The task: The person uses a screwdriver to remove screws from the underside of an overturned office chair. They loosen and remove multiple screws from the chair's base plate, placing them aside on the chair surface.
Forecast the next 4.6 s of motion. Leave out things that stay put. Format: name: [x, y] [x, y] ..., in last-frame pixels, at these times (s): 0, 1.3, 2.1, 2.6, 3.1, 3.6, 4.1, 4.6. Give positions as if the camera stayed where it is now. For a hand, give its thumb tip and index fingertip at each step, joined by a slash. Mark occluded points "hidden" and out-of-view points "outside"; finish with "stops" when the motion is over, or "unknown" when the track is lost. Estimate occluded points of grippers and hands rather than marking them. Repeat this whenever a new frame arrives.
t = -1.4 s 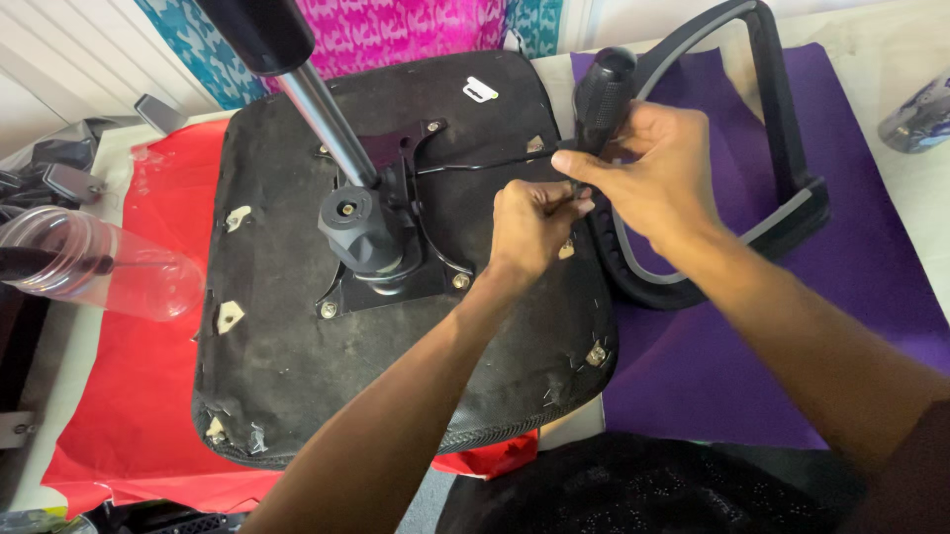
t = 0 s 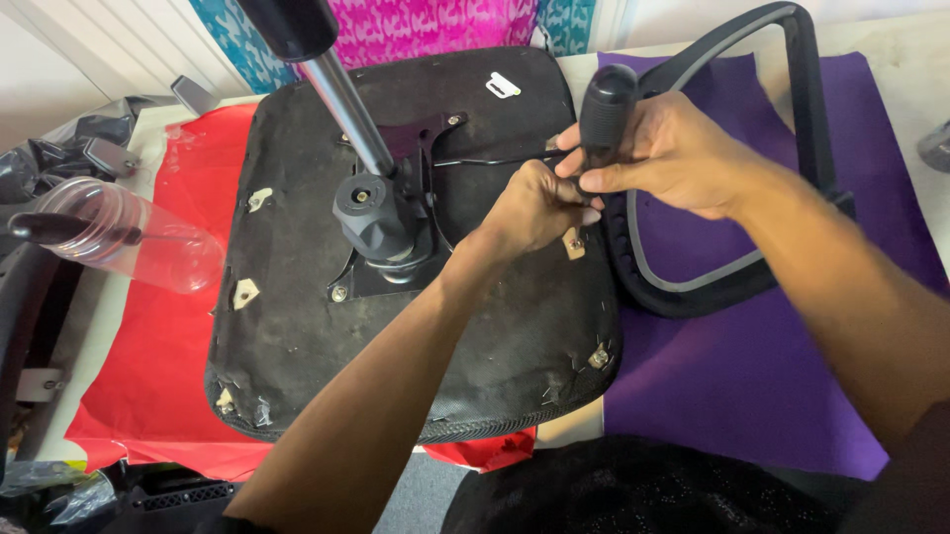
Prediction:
right hand: [588, 183]/[562, 148] [583, 156]/[577, 116] [593, 172]/[564, 127] [573, 161]/[592, 133] [591, 173]/[564, 140] [571, 161]/[588, 121] [584, 169]/[569, 132] [576, 163]/[589, 125]

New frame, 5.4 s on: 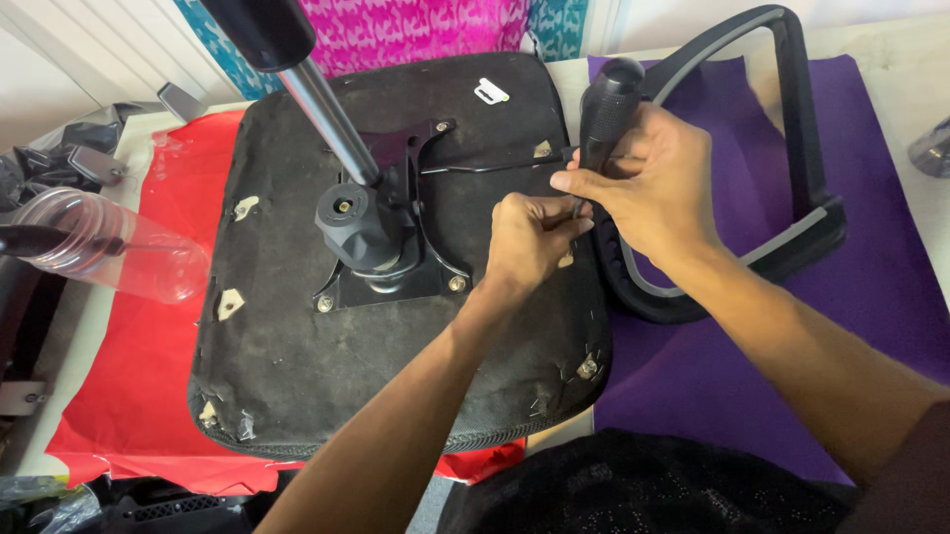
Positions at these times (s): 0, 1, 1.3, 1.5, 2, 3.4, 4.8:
black-handled screwdriver: [598, 139] [593, 145] [580, 156] [587, 159] [608, 162] [605, 149] [596, 132]
right hand: [567, 178]/[592, 138] [562, 176]/[572, 157] [568, 189]/[550, 157] [583, 196]/[549, 168] [562, 186]/[583, 139] [590, 202]/[570, 165] [576, 180]/[575, 146]

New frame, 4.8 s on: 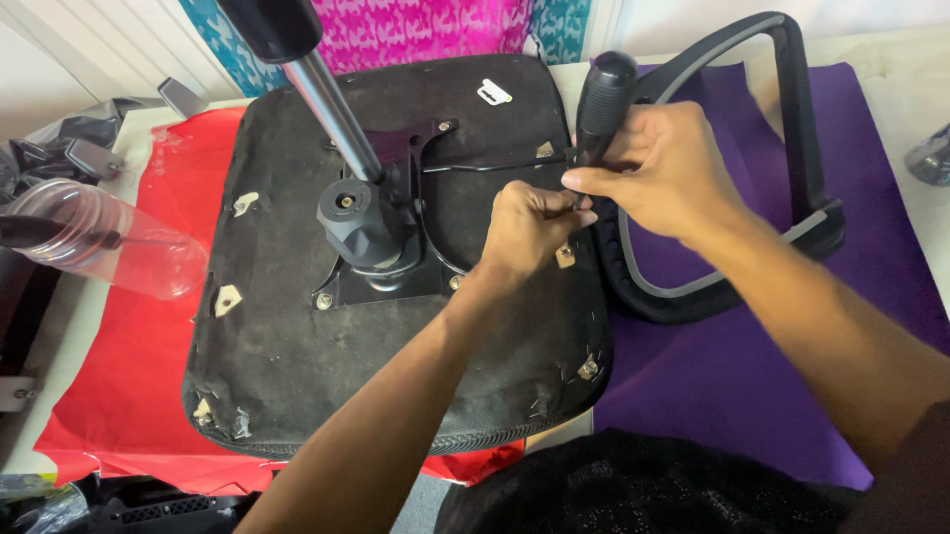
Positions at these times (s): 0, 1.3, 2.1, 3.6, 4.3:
left hand: [586, 218]/[584, 213] [590, 224]/[594, 222] [589, 216]/[574, 231] [584, 224]/[584, 218] [582, 216]/[581, 208]

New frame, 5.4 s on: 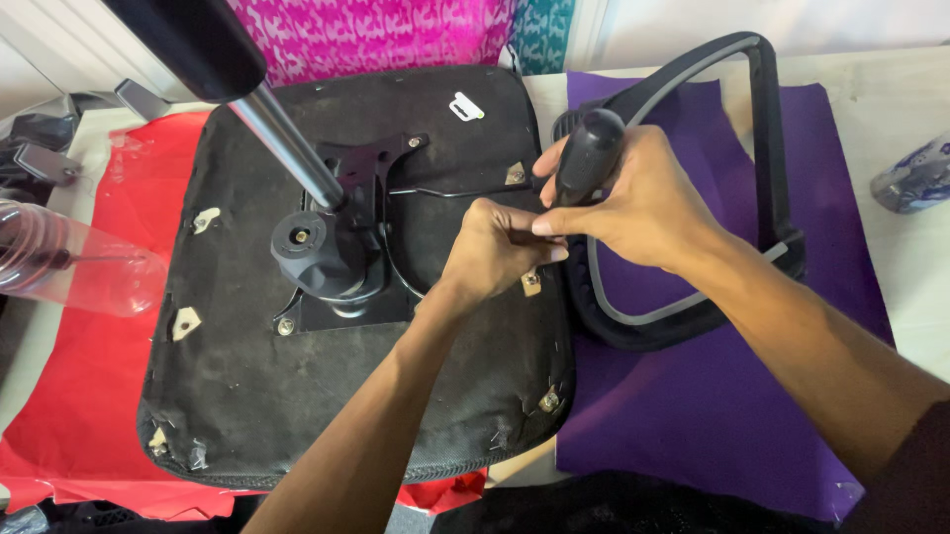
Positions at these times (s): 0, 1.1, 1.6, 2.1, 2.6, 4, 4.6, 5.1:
black-handled screwdriver: [574, 182] [559, 180] [555, 173] [549, 176] [555, 184] [571, 152] stops
left hand: [559, 250]/[560, 242] [556, 255]/[561, 249] [553, 250]/[560, 242] [549, 251]/[552, 237] [551, 257]/[555, 250] [564, 229]/[565, 215] [565, 230]/[558, 223] [565, 227]/[563, 214]
right hand: [540, 226]/[544, 178] [548, 230]/[533, 180] [541, 221]/[535, 169] [517, 231]/[528, 181] [544, 232]/[517, 196] [538, 193]/[554, 141] [540, 188]/[551, 152] [538, 186]/[549, 154]

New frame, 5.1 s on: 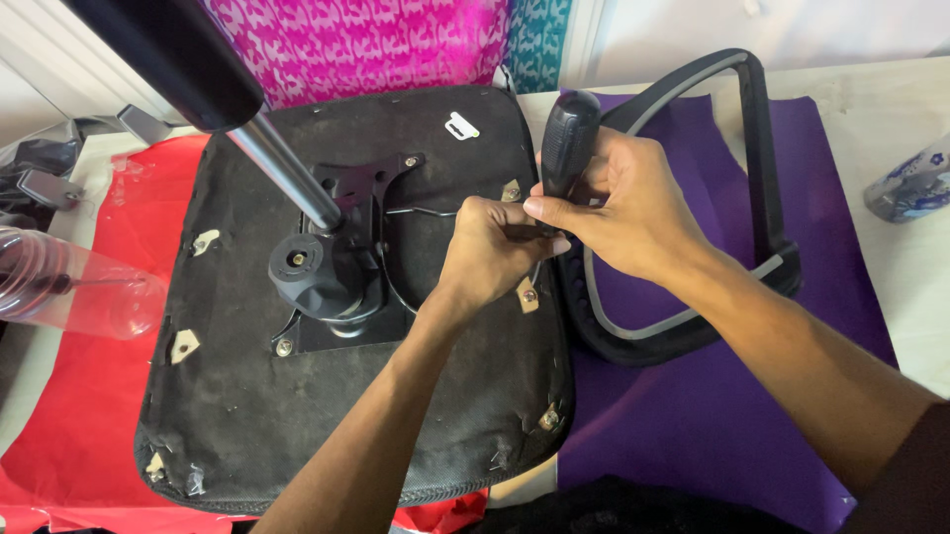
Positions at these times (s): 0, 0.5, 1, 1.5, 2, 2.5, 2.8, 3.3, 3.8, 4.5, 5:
black-handled screwdriver: [561, 174] [559, 172] [560, 177] [549, 191] [543, 190] [544, 203] [556, 204] [564, 211] [561, 190] [622, 145] [603, 177]
small silver screw: [528, 295] [528, 298] [529, 298] [531, 291] [531, 296] [531, 300] [534, 296] [530, 296] [529, 295] [475, 245] [475, 245]
left hand: [561, 243]/[560, 230] [561, 243]/[558, 233] [559, 246]/[560, 242] [550, 259]/[558, 254] [541, 256]/[546, 252] [548, 268]/[538, 270] [549, 267]/[550, 268] [557, 270]/[543, 277] [555, 263]/[555, 259] [491, 275]/[497, 253] [531, 295]/[529, 291]
right hand: [533, 204]/[544, 173] [534, 204]/[547, 176] [529, 218]/[547, 180] [527, 236]/[536, 192] [523, 240]/[523, 186] [534, 244]/[511, 206] [518, 239]/[523, 203] [539, 258]/[503, 232] [540, 236]/[535, 186] [604, 171]/[605, 120] [576, 208]/[580, 159]

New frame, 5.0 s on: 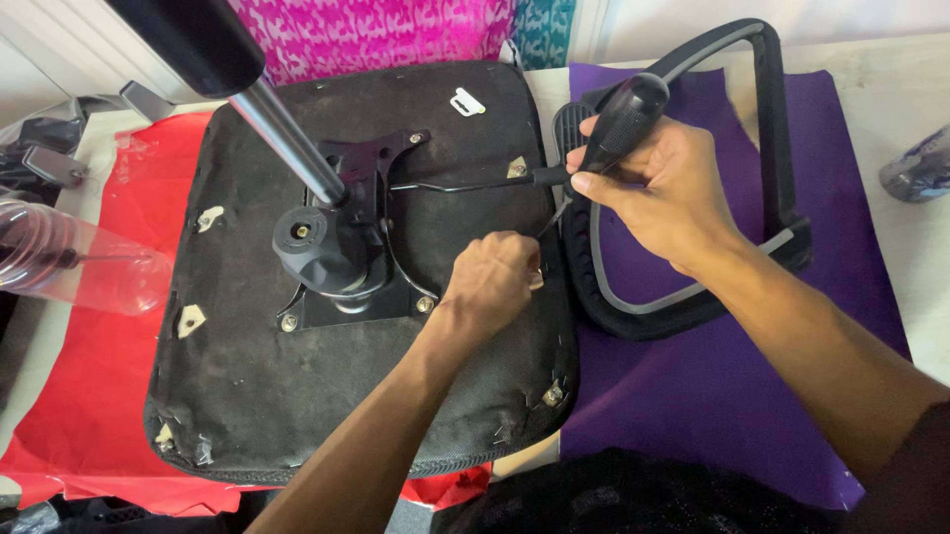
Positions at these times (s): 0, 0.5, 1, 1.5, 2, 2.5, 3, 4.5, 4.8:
black-handled screwdriver: [606, 148] [606, 146] [604, 146] [557, 168] [578, 64] [552, 40] [535, 58] [526, 61] [524, 59]
left hand: [534, 272]/[531, 269] [541, 265]/[521, 271] [548, 270]/[523, 263] [480, 244]/[468, 238] [525, 152]/[519, 154] [533, 116]/[512, 122] [522, 127]/[507, 133] [528, 125]/[521, 134] [529, 127]/[525, 125]
right hand: [578, 180]/[583, 130] [577, 181]/[583, 131] [575, 183]/[580, 133] [534, 197]/[541, 157] [552, 98]/[561, 47] [529, 60]/[539, 39] [516, 78]/[525, 56] [512, 88]/[517, 60] [514, 86]/[503, 41]

